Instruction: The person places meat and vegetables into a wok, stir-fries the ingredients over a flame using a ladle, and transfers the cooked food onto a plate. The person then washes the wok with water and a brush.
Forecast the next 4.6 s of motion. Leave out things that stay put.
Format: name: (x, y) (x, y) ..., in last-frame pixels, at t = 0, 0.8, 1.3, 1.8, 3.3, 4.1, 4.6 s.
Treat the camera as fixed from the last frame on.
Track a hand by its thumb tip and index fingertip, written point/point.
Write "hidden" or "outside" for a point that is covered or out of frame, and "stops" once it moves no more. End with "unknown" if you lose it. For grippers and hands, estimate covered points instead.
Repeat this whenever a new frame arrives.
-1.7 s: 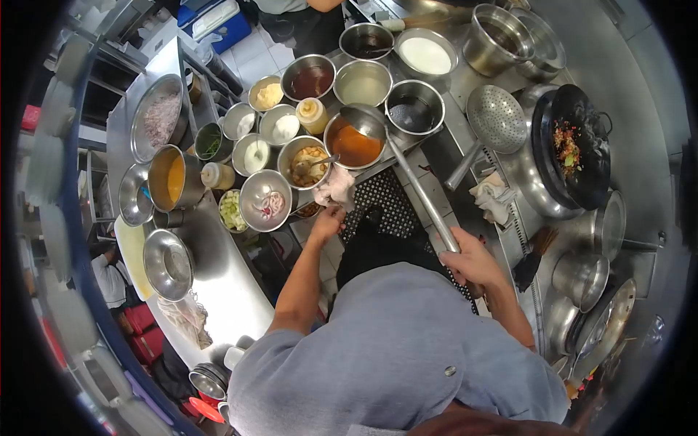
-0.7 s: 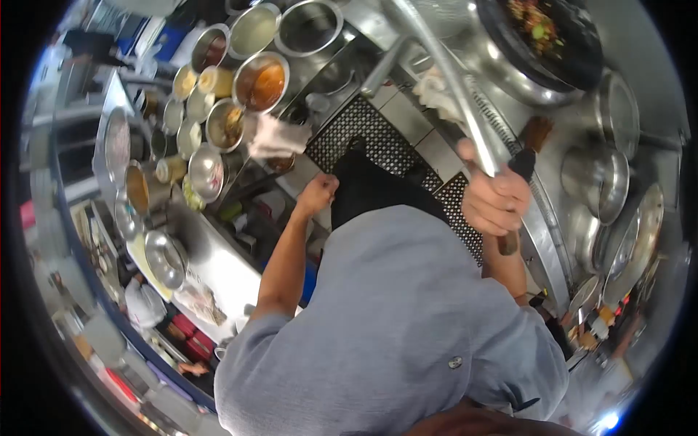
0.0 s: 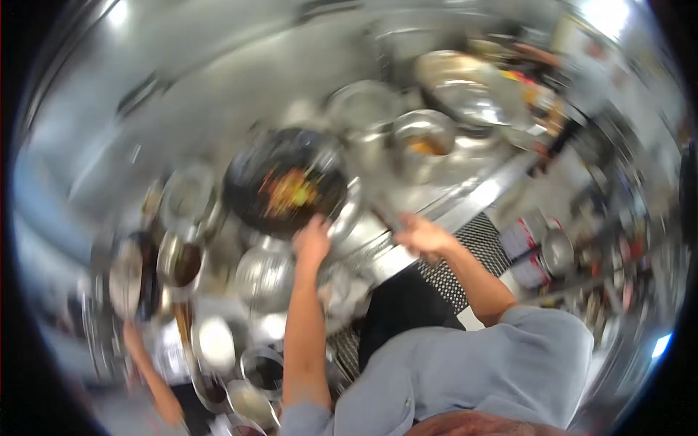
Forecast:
long-handled steel ladle: (376, 211) (343, 204) (361, 208) (363, 213) (353, 211) (361, 232) (351, 228)
black wok: (287, 183) (299, 183) (287, 193) (287, 193) (308, 193) (309, 202) (295, 207)
white folded cloth: (345, 294) (345, 294) (350, 287) (343, 285) (305, 254) (303, 255) (308, 249)
left hand: (327, 225)/(323, 222) (316, 234)/(313, 236) (344, 291)/(328, 270) (337, 288)/(326, 276) (302, 252)/(307, 251) (302, 242)/(308, 243) (301, 241)/(305, 240)
right hand: (397, 237)/(394, 220) (388, 239)/(371, 221) (409, 247)/(398, 226) (411, 252)/(400, 231) (400, 241)/(388, 230) (407, 247)/(409, 246) (404, 245)/(385, 230)

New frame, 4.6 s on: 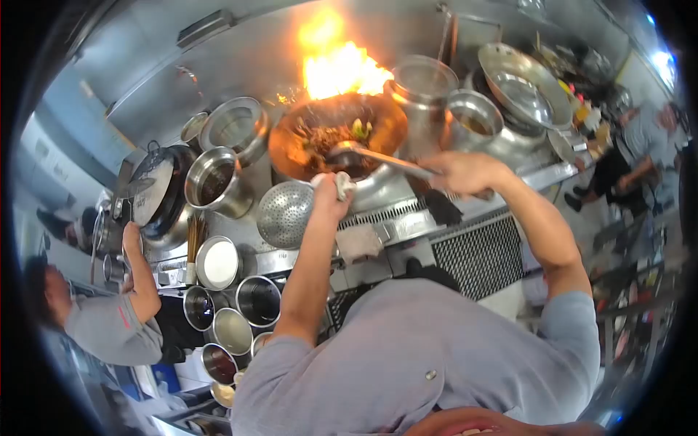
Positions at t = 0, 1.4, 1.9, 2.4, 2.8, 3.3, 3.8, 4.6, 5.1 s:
long-handled steel ladle: (387, 160) (371, 171) (371, 171) (359, 165) (459, 211) (537, 340) (507, 423) outside outside
black wok: (338, 137) (352, 130) (355, 129) (347, 132) (441, 176) (538, 308) (536, 340) (526, 325) (530, 322)
white folded cloth: (339, 184) (351, 188) (360, 188) (344, 195) (398, 241) (504, 328) (509, 330) (500, 323) (498, 314)
left hand: (335, 172)/(339, 172) (336, 198)/(343, 199) (341, 202)/(344, 205) (343, 214)/(347, 214) (383, 256)/(387, 249) (468, 311)/(469, 314) (484, 309)/(485, 311) (482, 297)/(481, 299) (493, 295)/(491, 298)
right hand: (434, 184)/(419, 170) (396, 260)/(399, 259) (418, 268)/(415, 264) (368, 189)/(366, 196) (463, 255)/(460, 254) (510, 367)/(511, 363) (472, 426)/(476, 424) outside outside

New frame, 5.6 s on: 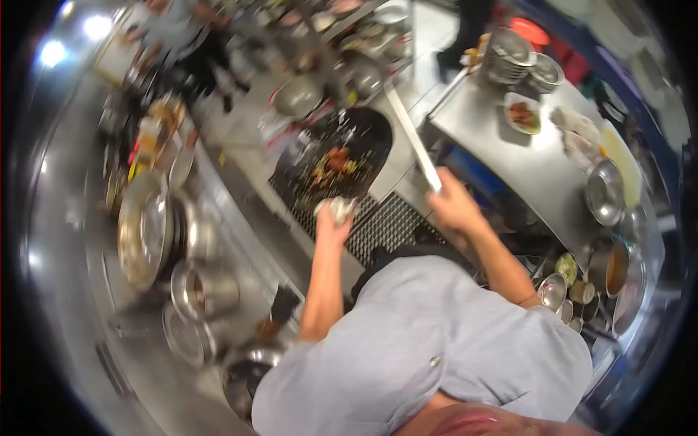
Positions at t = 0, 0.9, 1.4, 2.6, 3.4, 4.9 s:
long-handled steel ladle: (409, 131) (376, 190) (358, 180) (335, 202) (337, 201) (357, 181)
black wok: (333, 163) (348, 190) (325, 170) (335, 187) (304, 176) (318, 177)
white folded cloth: (336, 209) (351, 247) (342, 237) (335, 250) (321, 237) (336, 237)
left hand: (342, 210)/(343, 211) (347, 237)/(349, 238) (346, 234)/(339, 225) (338, 245)/(339, 239) (326, 236)/(312, 230) (339, 235)/(321, 230)
right hand: (433, 197)/(431, 181) (392, 200)/(385, 202) (385, 209)/(379, 206) (375, 224)/(360, 223) (380, 231)/(366, 230) (373, 207)/(372, 205)

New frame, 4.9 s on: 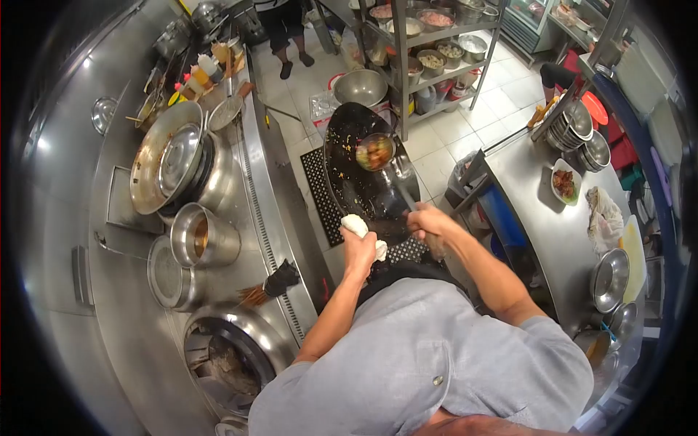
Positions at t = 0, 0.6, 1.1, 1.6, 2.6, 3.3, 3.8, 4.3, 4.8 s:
long-handled steel ladle: (400, 189) (480, 183) (589, 225) (593, 217) (566, 193) (433, 119) (389, 150) (265, 234) (140, 278)
black wok: (369, 172) (393, 205) (367, 204) (377, 209) (378, 200) (332, 158) (222, 332) (230, 375) (227, 372)
white folded cloth: (364, 234) (378, 244) (357, 239) (363, 242) (363, 212) (338, 227) (289, 368) (272, 389) (289, 387)
left hand: (368, 234)/(351, 222) (387, 243)/(384, 244) (354, 228)/(363, 231) (367, 240)/(364, 241) (365, 199)/(368, 208) (330, 217)/(337, 215) (285, 363)/(279, 365) (264, 390)/(264, 386) (282, 395)/(283, 383)
right hand: (412, 219)/(410, 216) (488, 240)/(477, 224) (578, 263)/(578, 254) (579, 259)/(583, 248) (537, 254)/(553, 229) (460, 194)/(454, 183) (435, 207)/(431, 205) (339, 268)/(336, 265) (181, 261)/(179, 256)

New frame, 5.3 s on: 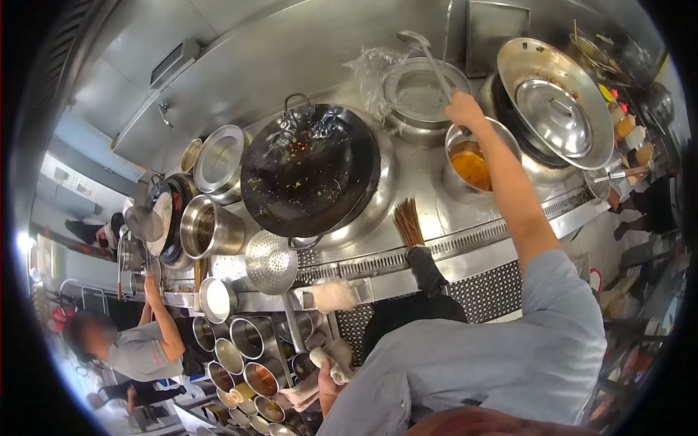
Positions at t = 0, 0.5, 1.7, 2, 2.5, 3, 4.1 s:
long-handled steel ladle: (434, 68) (406, 118) (275, 268) stops
black wok: (309, 170) (309, 170) (309, 170) (309, 170) (309, 170) (309, 170) (301, 186)
white folded cloth: (333, 362) (316, 346) (292, 319) (290, 333) (272, 350) (272, 341) (281, 259)
bamboo wok brush with black handle: (419, 251) (419, 251) (417, 247) (418, 240) (256, 179) (304, 198) (319, 231)
left hand: (325, 360)/(339, 354) (303, 346)/(309, 330) (291, 318)/(302, 311) (287, 331)/(300, 323) (268, 349)/(280, 339) (263, 338)/(277, 331) (279, 255)/(281, 251)
right hand: (451, 108)/(451, 104) (432, 113)/(421, 115) (424, 271)/(438, 247) (422, 263)/(420, 254) (257, 202)/(256, 181) (310, 205)/(303, 191) (336, 249)/(327, 226)

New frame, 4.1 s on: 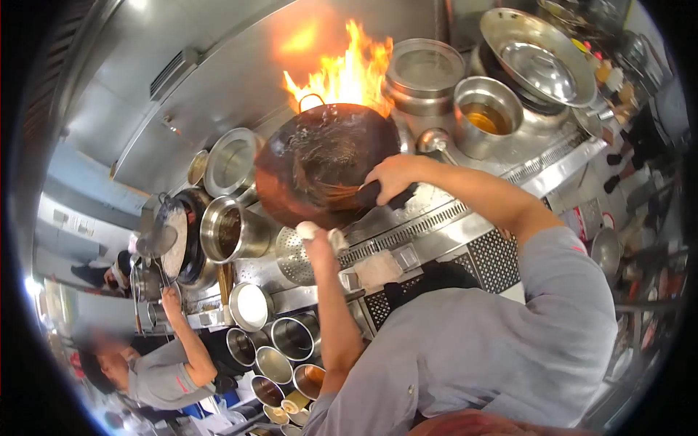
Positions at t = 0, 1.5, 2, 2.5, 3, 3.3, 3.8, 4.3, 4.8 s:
long-handled steel ladle: (453, 163) (453, 163) (465, 180) (455, 150) (456, 82) (451, 77) (481, 70) (461, 76) (438, 93)
black wok: (327, 166) (327, 157) (331, 151) stops
white folded cloth: (323, 237) (319, 233) (348, 247) (381, 270) (369, 269) stops
bamboo wok brush with black handle: (360, 196) (436, 171) (444, 207) stops
left hand: (321, 231)/(321, 228) (322, 228)/(311, 223) (356, 253)/(344, 244) (391, 279)/(373, 253) (406, 237)/(400, 231) (429, 194)/(427, 193) (427, 109)/(429, 109) (426, 122)/(426, 127) (370, 124)/(373, 124)
right hand: (385, 204)/(369, 188) (446, 202)/(449, 177) (479, 213)/(488, 200) (476, 197)/(480, 196) (468, 112)/(471, 115) (466, 81)/(463, 83) (512, 104)/(507, 101) (490, 81)/(478, 84) (499, 111)/(474, 114)

